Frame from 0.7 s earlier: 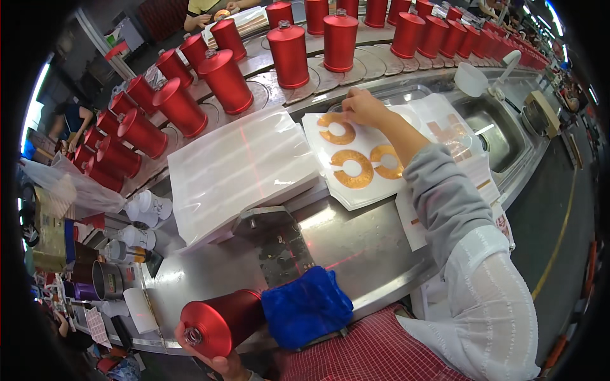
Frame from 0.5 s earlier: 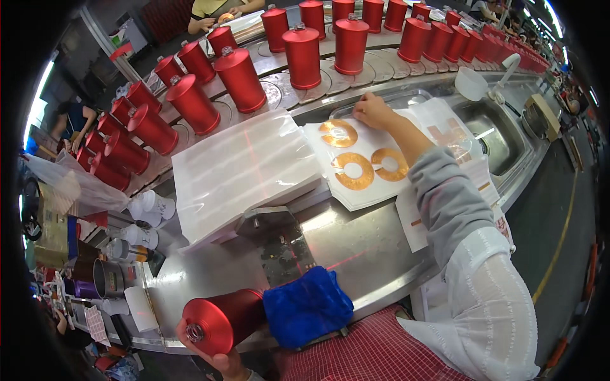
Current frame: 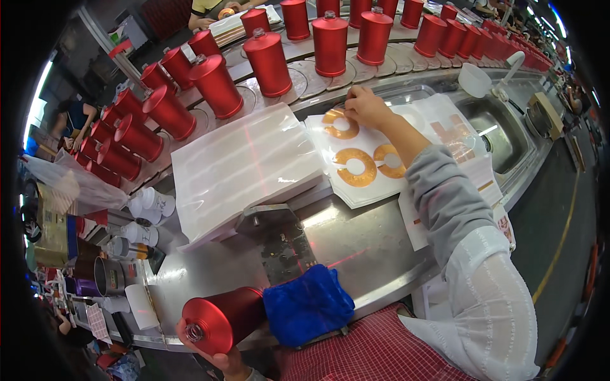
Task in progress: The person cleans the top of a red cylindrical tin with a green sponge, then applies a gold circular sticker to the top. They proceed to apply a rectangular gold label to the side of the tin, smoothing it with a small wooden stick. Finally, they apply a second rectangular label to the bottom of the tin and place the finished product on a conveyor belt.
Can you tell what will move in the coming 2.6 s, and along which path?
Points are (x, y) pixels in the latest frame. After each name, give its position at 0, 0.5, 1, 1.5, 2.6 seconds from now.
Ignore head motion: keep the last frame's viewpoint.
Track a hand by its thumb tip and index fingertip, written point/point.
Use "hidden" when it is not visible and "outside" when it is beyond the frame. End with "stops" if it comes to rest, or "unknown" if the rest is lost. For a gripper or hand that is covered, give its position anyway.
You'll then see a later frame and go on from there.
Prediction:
gold ring-shaped sticker: (340, 124) (375, 108) (189, 275) (226, 309) (225, 306)
left hand: (214, 360)/(178, 316) (229, 353)/(191, 298) (227, 341)/(195, 287) (205, 325)/(188, 302) (223, 336)/(189, 298)
right hand: (348, 116)/(350, 113) (381, 95)/(384, 93) (199, 286)/(207, 283) (230, 300)/(240, 298) (231, 312)/(219, 283)

